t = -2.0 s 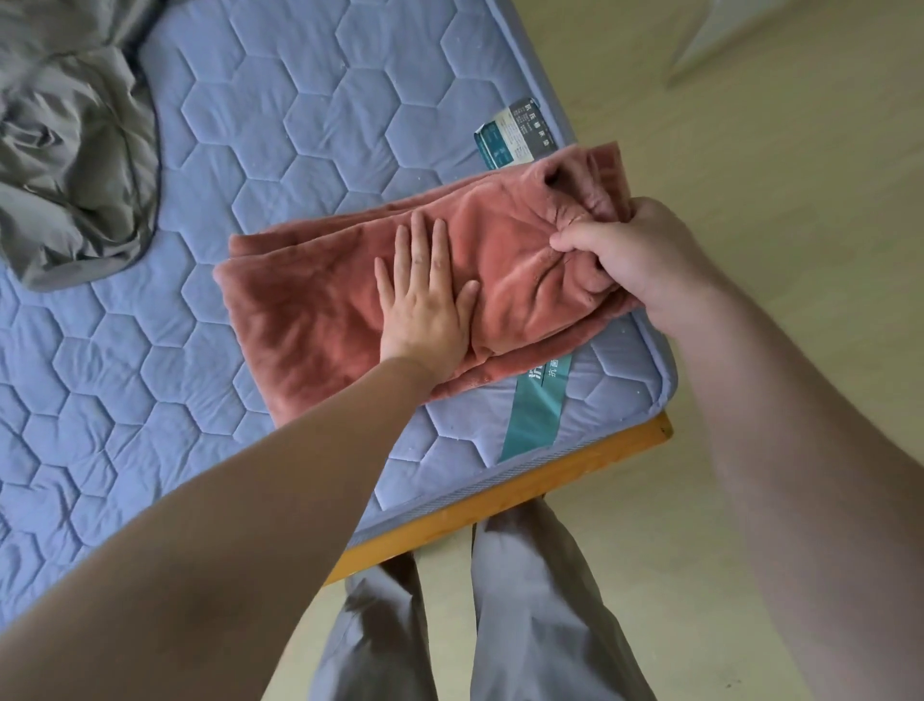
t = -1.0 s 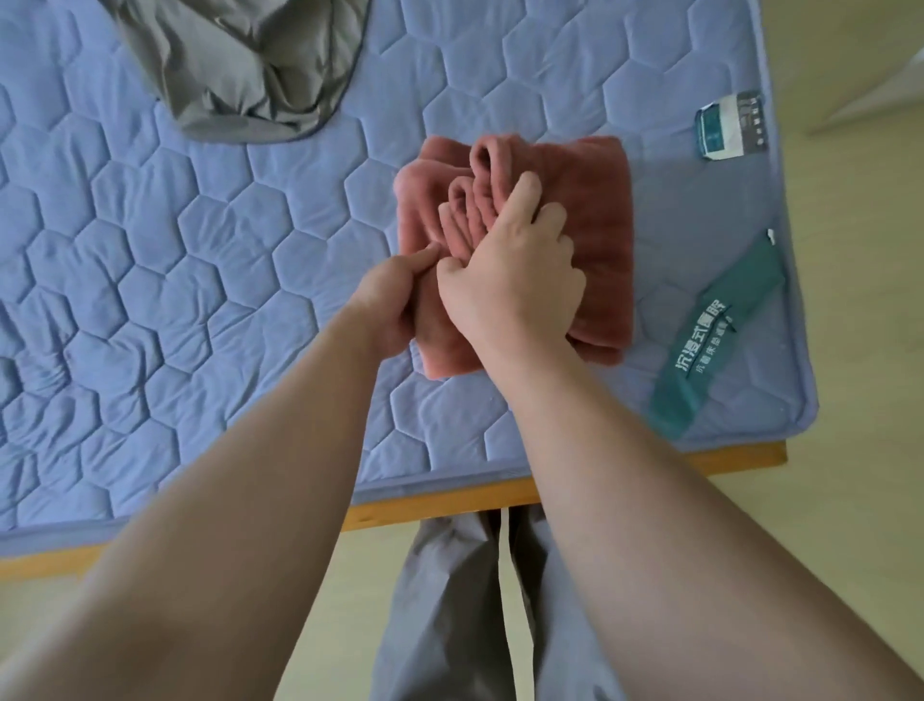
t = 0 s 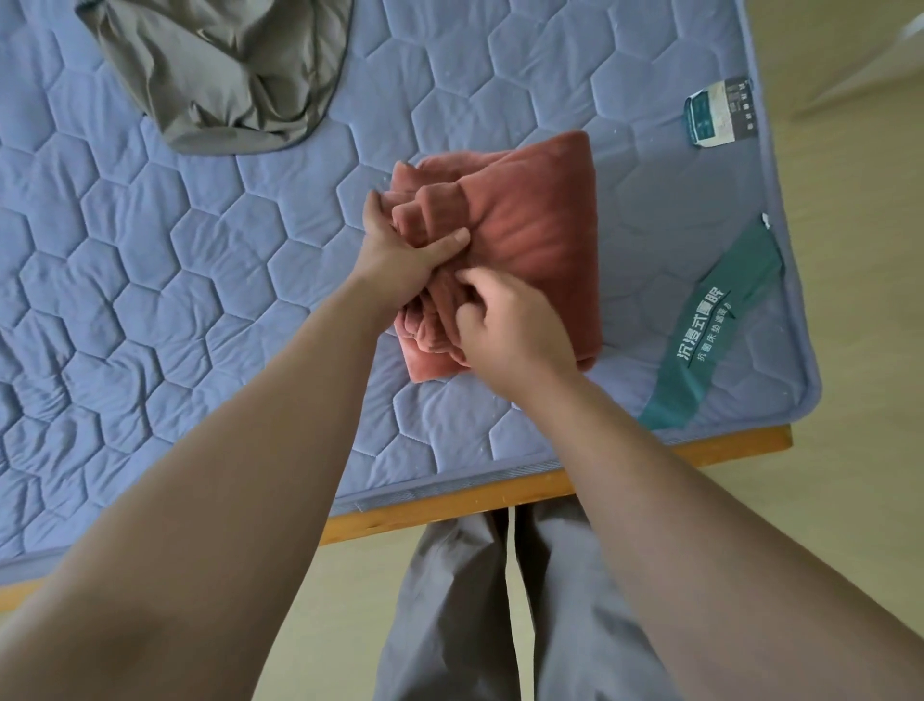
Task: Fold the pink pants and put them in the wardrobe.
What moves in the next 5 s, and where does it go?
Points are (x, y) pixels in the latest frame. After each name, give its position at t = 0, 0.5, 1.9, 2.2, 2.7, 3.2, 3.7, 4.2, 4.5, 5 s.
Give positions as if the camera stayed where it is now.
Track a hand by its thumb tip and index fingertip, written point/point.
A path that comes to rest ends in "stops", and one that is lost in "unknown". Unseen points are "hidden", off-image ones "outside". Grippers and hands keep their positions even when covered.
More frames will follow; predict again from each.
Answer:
pink fleece pants: (498, 253) (484, 261) (486, 253) (490, 254) (490, 245) (492, 250) (490, 254) (518, 277) outside hidden
left hand: (472, 233)/(391, 196) (438, 240)/(400, 227) (430, 230)/(421, 188) (429, 229)/(417, 189) (409, 218)/(391, 191) (419, 224)/(391, 198) (415, 209)/(387, 211) (508, 226)/(456, 257) unknown
right hand: (472, 293)/(462, 271) (500, 248)/(523, 190) (496, 243)/(499, 189) (540, 227)/(564, 174) (394, 260)/(403, 218) (401, 217)/(415, 177) (546, 304)/(592, 316) (536, 299)/(486, 331) unknown

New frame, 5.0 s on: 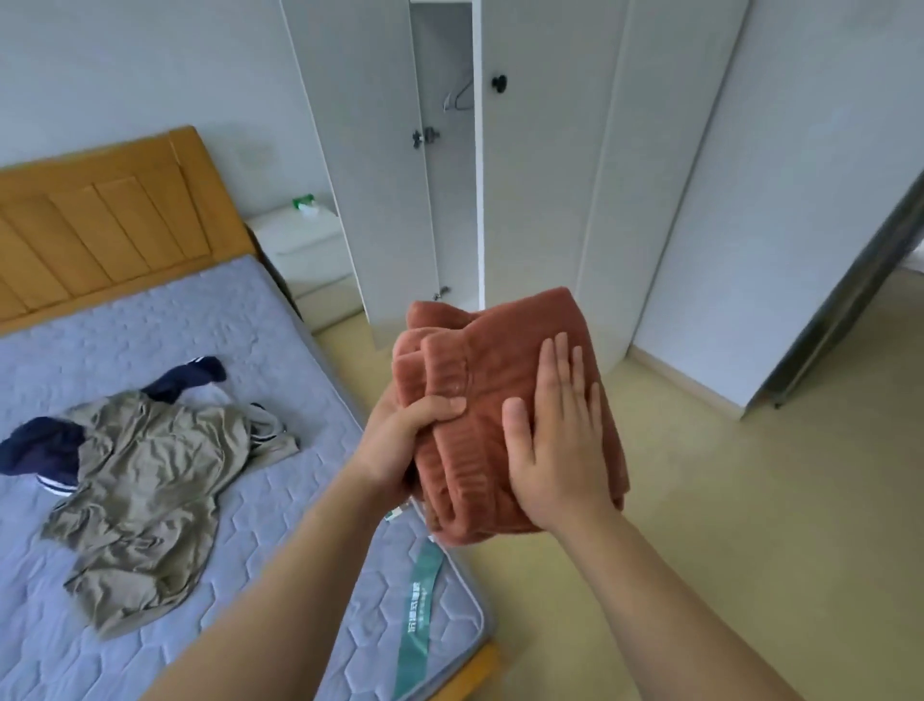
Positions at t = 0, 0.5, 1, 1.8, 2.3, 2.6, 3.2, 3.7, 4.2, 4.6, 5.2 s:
pink fleece pants: (502, 415) (513, 321) (407, 253) (347, 204) (315, 175) (342, 117) outside outside outside outside outside
left hand: (459, 408)/(457, 380) (476, 312)/(462, 302) (397, 250)/(375, 248) (352, 221)/(332, 192) (317, 186)/(313, 161) (342, 124)/(349, 110) outside outside outside outside outside
right hand: (515, 397)/(548, 340) (571, 272)/(585, 244) (459, 252)/(460, 237) (364, 237)/(347, 154) (317, 187)/(327, 171) (340, 129)/(358, 111) outside outside outside outside outside

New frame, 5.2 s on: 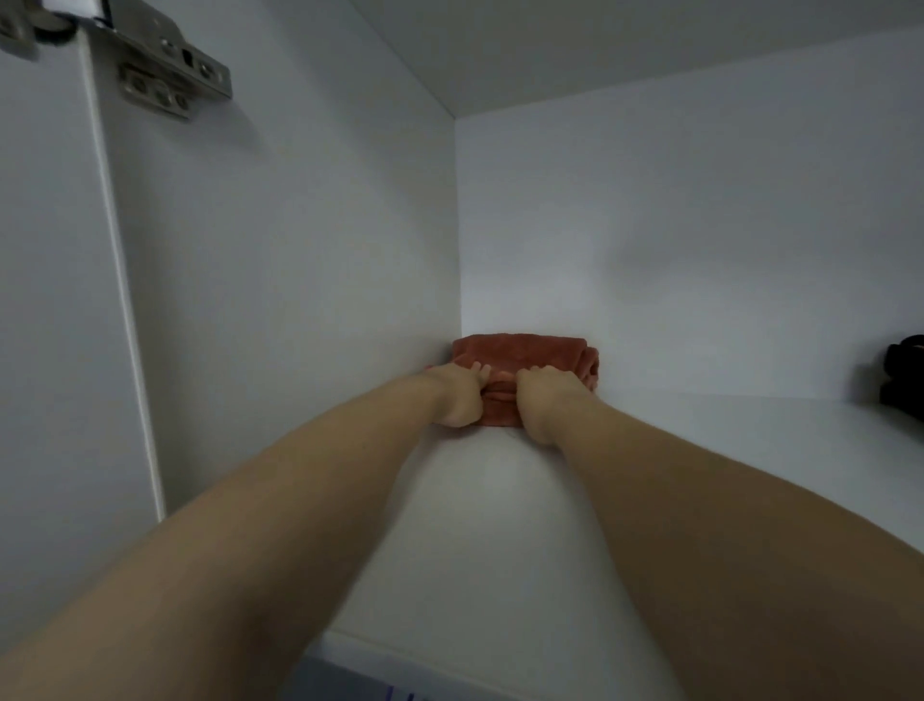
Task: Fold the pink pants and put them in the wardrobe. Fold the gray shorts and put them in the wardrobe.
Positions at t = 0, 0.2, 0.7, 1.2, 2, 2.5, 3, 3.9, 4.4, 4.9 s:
pink fleece pants: (517, 373) (516, 373) (518, 378) (500, 397) hidden hidden hidden hidden hidden hidden
left hand: (471, 399)/(482, 359) (465, 403)/(483, 356) (460, 395)/(479, 366) (471, 403)/(470, 413) unknown
right hand: (525, 403)/(525, 385) (530, 400)/(527, 376) (554, 403)/(552, 393) (536, 406)/(520, 424) unknown

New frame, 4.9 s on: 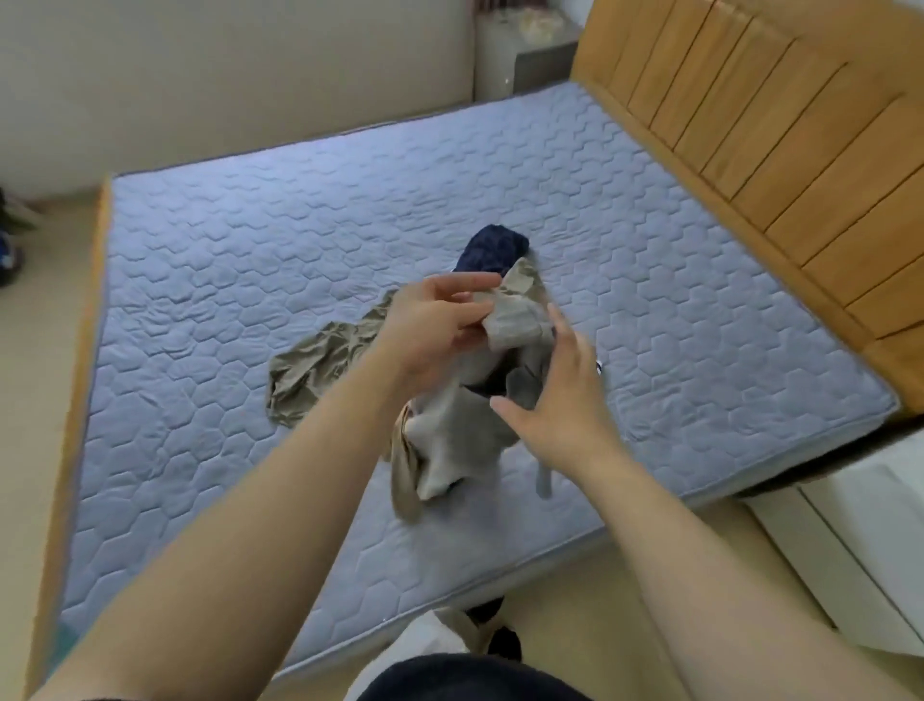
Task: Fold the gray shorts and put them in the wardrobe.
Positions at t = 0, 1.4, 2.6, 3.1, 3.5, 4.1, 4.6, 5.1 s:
gray shorts: (474, 397) (472, 349) (387, 306) (398, 284) (404, 287) (389, 367) (346, 336) (242, 385)
left hand: (488, 308)/(499, 290) (455, 337)/(432, 262) (74, 80)/(123, 66) outside (144, 19)/(119, 1) outside (229, 159)/(233, 82) outside
right hand: (490, 398)/(555, 306) outside (632, 159)/(615, 153) (586, 36)/(665, 23) (591, 100)/(601, 43) outside (323, 143)/(368, 205) (223, 322)/(234, 289)

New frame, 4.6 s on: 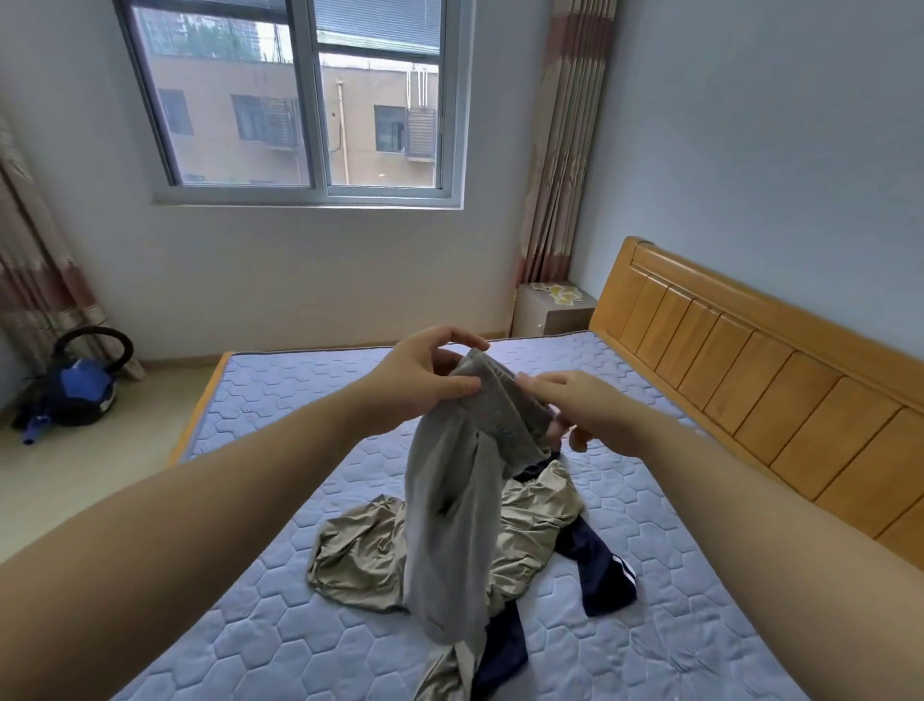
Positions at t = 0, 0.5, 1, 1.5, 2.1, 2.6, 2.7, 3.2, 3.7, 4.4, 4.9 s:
gray shorts: (459, 491) (388, 519) (225, 594) (142, 553) (155, 508) (159, 651) (150, 669) outside outside outside outside
left hand: (475, 383)/(484, 353) (314, 407)/(324, 387) (143, 489)/(160, 474) (115, 513)/(109, 504) (103, 547)/(110, 537) outside outside outside outside/(154, 682) outside outside
right hand: (515, 381)/(521, 409) (432, 462)/(443, 444) (274, 510)/(288, 482) (205, 509)/(214, 496) (196, 536)/(184, 533) outside outside outside outside/(216, 680) outside outside

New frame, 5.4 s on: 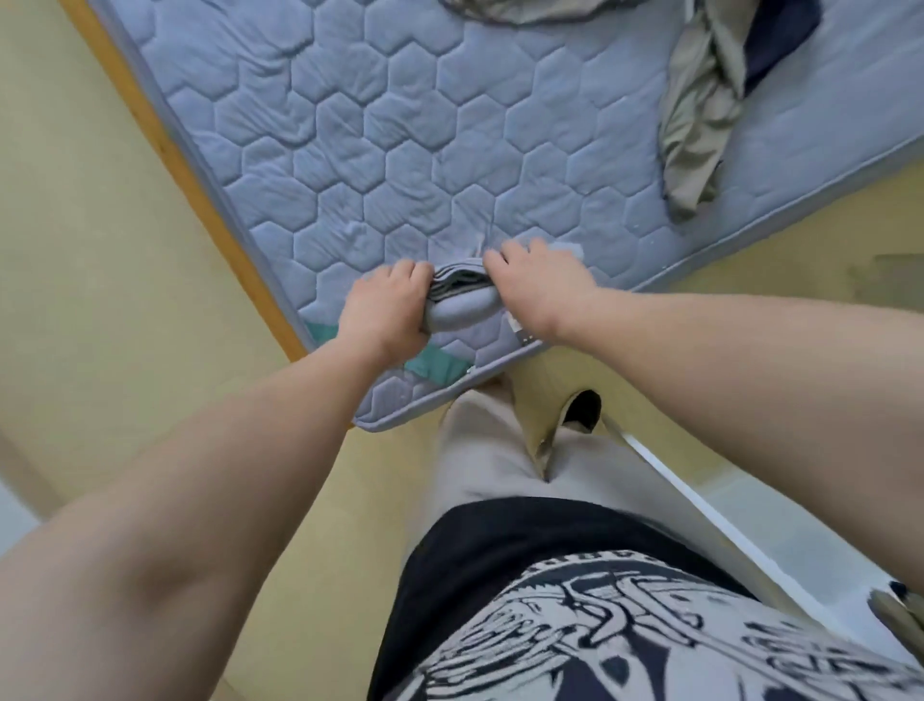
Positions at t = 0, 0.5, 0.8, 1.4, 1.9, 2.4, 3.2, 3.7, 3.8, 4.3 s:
gray shorts: (465, 289) (761, 100) outside hidden hidden hidden hidden hidden hidden hidden
left hand: (418, 331)/(421, 285) (669, 101)/(742, 21) outside unknown
right hand: (519, 276)/(498, 261) (896, 151)/(895, 98) outside unknown

